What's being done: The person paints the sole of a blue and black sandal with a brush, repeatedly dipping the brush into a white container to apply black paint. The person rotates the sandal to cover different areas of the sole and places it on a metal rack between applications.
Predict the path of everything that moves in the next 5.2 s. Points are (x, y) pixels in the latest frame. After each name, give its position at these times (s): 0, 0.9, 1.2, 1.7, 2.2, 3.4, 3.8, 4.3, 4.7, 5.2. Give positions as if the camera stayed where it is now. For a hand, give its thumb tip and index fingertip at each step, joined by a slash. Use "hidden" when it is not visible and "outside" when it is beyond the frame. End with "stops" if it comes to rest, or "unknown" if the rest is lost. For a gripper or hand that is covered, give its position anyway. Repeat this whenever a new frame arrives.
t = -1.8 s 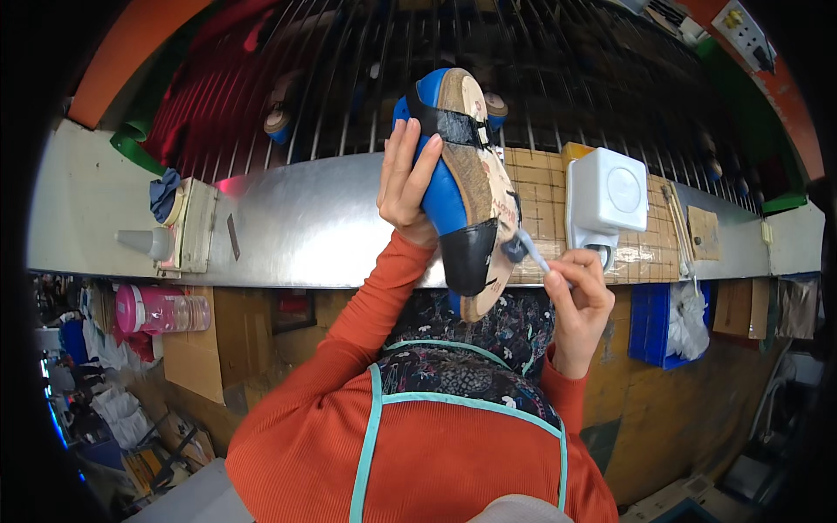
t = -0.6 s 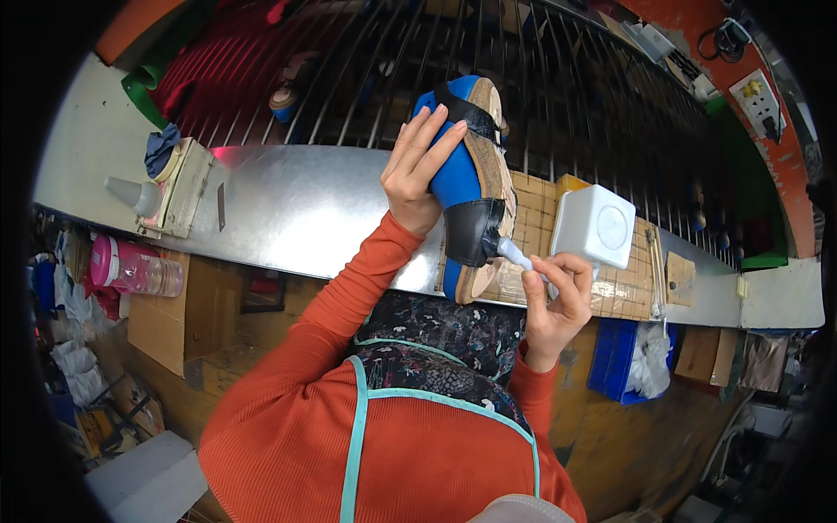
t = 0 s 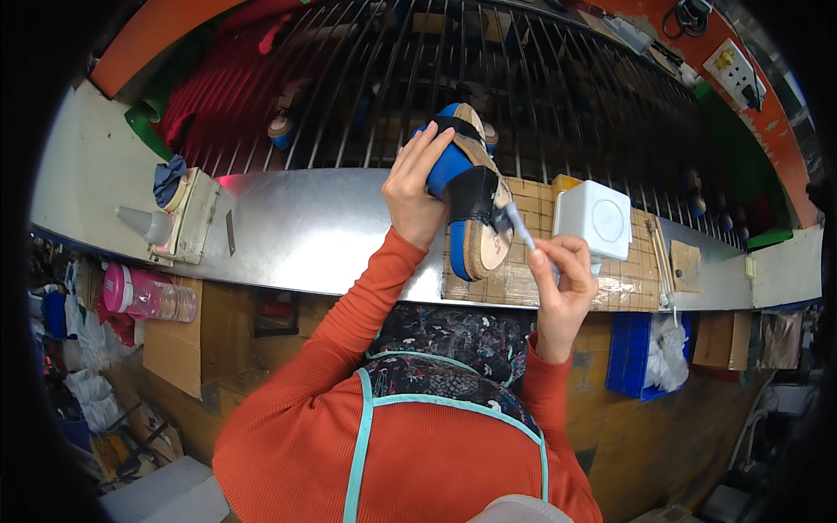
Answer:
blue and black sandal: (471, 187) (457, 188) (474, 195) (498, 208) (501, 224) (499, 272) (498, 276) (470, 276) (434, 233) (399, 247)
white-handled brush: (522, 231) (520, 242) (523, 247) (545, 213) hidden (548, 224) (541, 233) (523, 293) (593, 300) (589, 299)
left hand: (455, 172)/(453, 130) (441, 178)/(438, 136) (456, 189)/(455, 147) (477, 229)/(486, 181) (470, 282)/(485, 233) (462, 331)/(503, 304) (462, 333)/(501, 306) (445, 338)/(485, 310) (376, 233)/(446, 191) (355, 189)/(453, 214)
right hand: (534, 254)/(537, 243) (525, 262)/(536, 250) (521, 260)/(530, 247) (549, 225)/(558, 210) unknown

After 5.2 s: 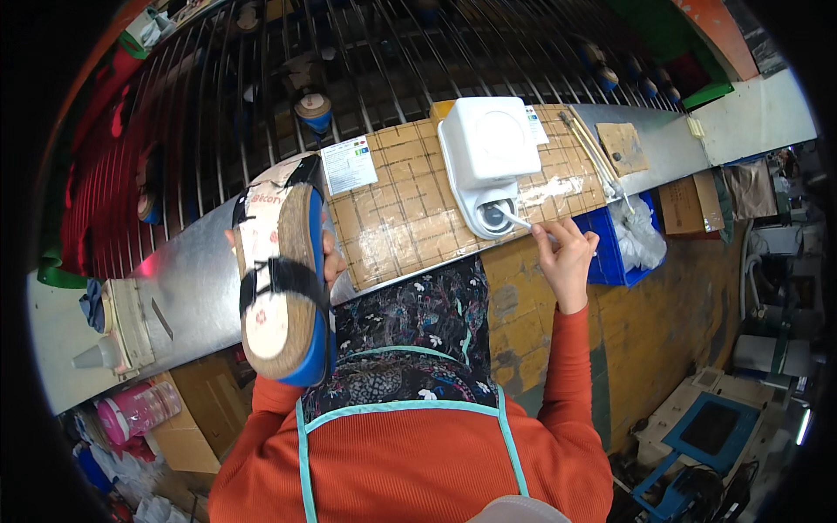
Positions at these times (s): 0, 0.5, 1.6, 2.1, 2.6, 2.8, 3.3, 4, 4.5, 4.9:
blue and black sandal: (284, 268) (369, 244) (358, 240) (362, 234) (354, 238) (358, 238) (348, 231) (340, 217) (338, 217) (319, 215)
white-handled brush: (521, 222) (520, 225) (393, 188) (405, 210) (399, 219) (390, 205) (385, 214) (388, 239) (394, 232) (399, 267)
left hand: (219, 236)/(322, 206) (317, 211)/(378, 206) (331, 245)/(362, 211) (317, 211)/(369, 205) (293, 192)/(357, 186) (304, 195)/(364, 191) (292, 194)/(349, 190) (281, 183)/(335, 170) (274, 184)/(339, 162) (258, 186)/(310, 165)
right hand: (537, 231)/(540, 233) (530, 233)/(534, 229) (412, 198)/(412, 178) (424, 214)/(421, 195) (415, 228)/(414, 211) (413, 220)/(414, 201) (409, 225)/(405, 208) (409, 242)/(404, 227) (412, 234)/(407, 216) (414, 272)/(408, 258)

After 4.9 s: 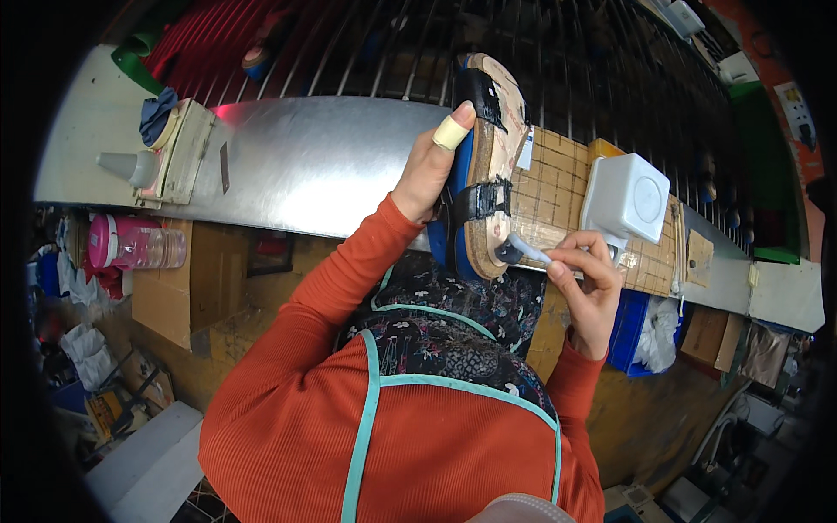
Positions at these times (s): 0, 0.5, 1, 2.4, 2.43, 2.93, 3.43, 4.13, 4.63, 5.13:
blue and black sandal: (487, 167) (478, 166) (482, 181) (479, 277) (479, 280) (483, 294) (500, 265) (500, 172) (512, 179) (515, 178)
white-handled brush: (535, 254) (525, 235) (525, 248) (511, 255) (510, 256) (496, 252) (542, 233) (528, 239) (530, 232) (529, 258)
left hand: (460, 106)/(494, 120) (470, 112)/(487, 133) (484, 107)/(503, 136) (500, 227)/(544, 303) (507, 231)/(543, 312) (517, 266)/(527, 346) (520, 215)/(544, 259) (461, 100)/(533, 121) (489, 122)/(525, 151) (495, 124)/(524, 162)
right hand: (546, 265)/(548, 251) (540, 254)/(548, 238) (539, 260)/(543, 244) (529, 249)/(525, 229) (527, 249)/(524, 229) (513, 247)/(509, 227) (570, 238)/(568, 219) (546, 256)/(556, 244) (548, 250)/(559, 238) (544, 261)/(551, 246)

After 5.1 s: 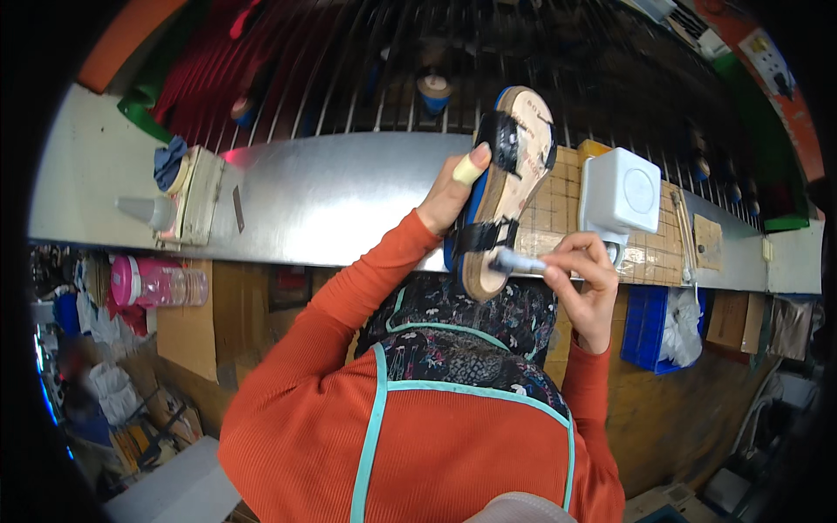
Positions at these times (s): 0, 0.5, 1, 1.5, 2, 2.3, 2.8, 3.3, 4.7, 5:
blue and black sandal: (504, 191) (492, 199) (522, 166) (632, 102) (636, 116) (607, 119) stops
white-handled brush: (527, 264) (575, 194) (634, 218) (702, 149) (680, 129) (656, 139) (706, 186) (711, 136) (733, 213) (738, 207)
blue and black sandal: (731, 188) (731, 188) (731, 188) (731, 188) (731, 188) (731, 188) (731, 188) (731, 188) (721, 174) (722, 174)
blue and black sandal: (698, 160) (698, 160) (698, 160) (698, 160) (698, 160) (698, 160) (684, 146) (694, 120) hidden hidden
left hand: (476, 143)/(513, 174) (452, 179)/(504, 156) (444, 131)/(505, 132) (452, 195)/(508, 220) (437, 195)/(482, 214) (432, 195)/(472, 215) (407, 198)/(452, 213) (397, 197)/(436, 206) (506, 5)/(497, 20) (482, 39)/(475, 49)
right hand: (541, 265)/(546, 250) (582, 212)/(599, 199) (548, 246)/(596, 223) (687, 139)/(673, 132) (641, 124)/(665, 131) (620, 154)/(646, 148) (693, 159)/(691, 177) (695, 127)/(693, 128) (716, 190)/(722, 207) (715, 191)/(728, 207)

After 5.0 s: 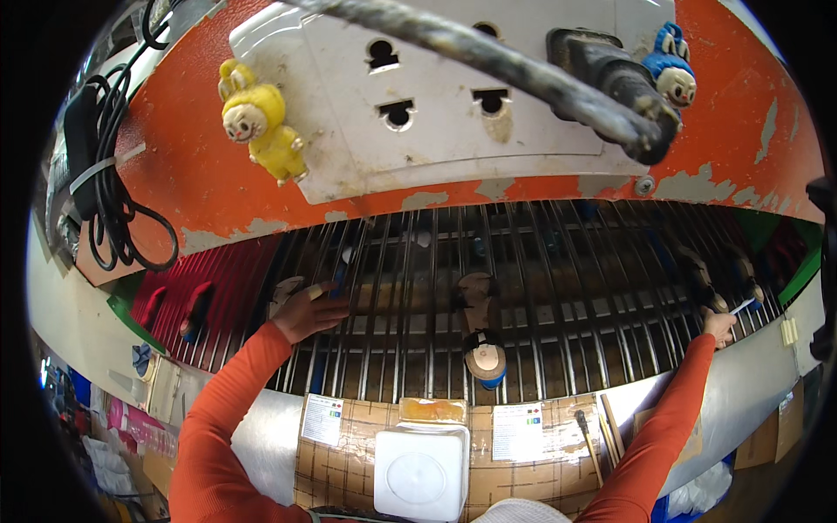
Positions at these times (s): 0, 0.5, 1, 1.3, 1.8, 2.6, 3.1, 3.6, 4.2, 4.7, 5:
white-handled brush: (739, 309) (722, 268) (779, 348) outside outside (468, 522) outside (307, 518) (302, 460) (295, 481) (295, 482)
blue and black sandal: (704, 288) (700, 280) (700, 366) outside (254, 503) (186, 459) (243, 506) (218, 497) (216, 486) (206, 487) (202, 490)
left hand: (322, 282)/(336, 285) (286, 326)/(299, 318) (291, 411)/(320, 401) outside/(379, 516) (248, 522)/(294, 478) (198, 474)/(181, 411) (291, 489)/(259, 460) (285, 478)/(264, 456) (274, 478)/(258, 471) (270, 477)/(252, 469) (269, 479)/(250, 471)
right hand: (705, 309)/(726, 317) (698, 307)/(722, 287) (724, 360)/(755, 355) outside outside outside outside outside (315, 490)/(308, 483) (311, 500)/(299, 494) (312, 505)/(299, 498)

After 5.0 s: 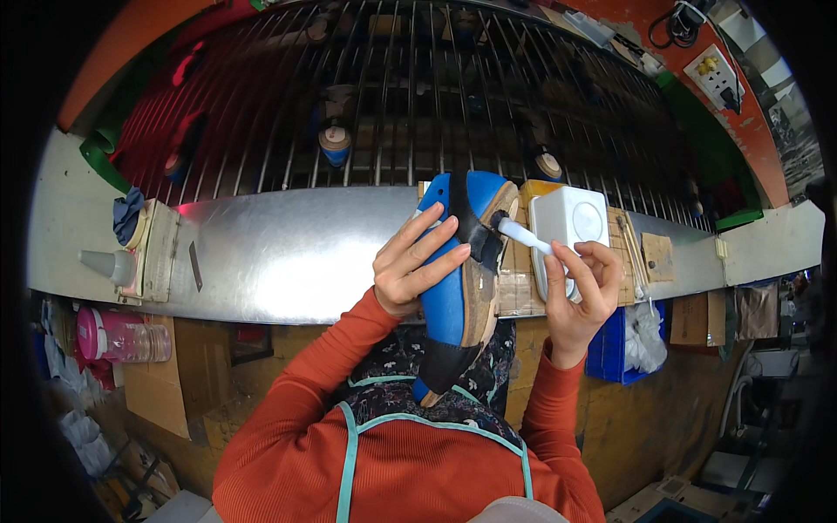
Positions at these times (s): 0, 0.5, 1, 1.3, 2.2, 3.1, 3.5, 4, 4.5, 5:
white-handled brush: (528, 238) (524, 245) (515, 260) (525, 237) (492, 275) (493, 263) (496, 273) (496, 289) (499, 259) (490, 273)
blue and black sandal: (464, 281) (463, 285) (458, 280) (456, 278) (440, 262) (441, 255) (443, 245) (452, 237) (446, 233) (439, 228)
left hand: (458, 264)/(468, 246) (460, 261)/(471, 244) (454, 254)/(466, 237) (452, 248)/(457, 228) (437, 240)/(446, 227) (431, 228)/(444, 215) (433, 210)/(444, 192) (441, 197)/(446, 174) (437, 199)/(431, 169) (429, 197)/(428, 169)
right hand: (545, 259)/(555, 244) (542, 265)/(549, 249) (537, 273)/(543, 259) (541, 260)/(549, 243) (508, 299)/(517, 285) (513, 279)/(519, 265) (510, 285)/(516, 271) (507, 299)/(514, 285) (507, 284)/(510, 272) (503, 292)/(509, 278)

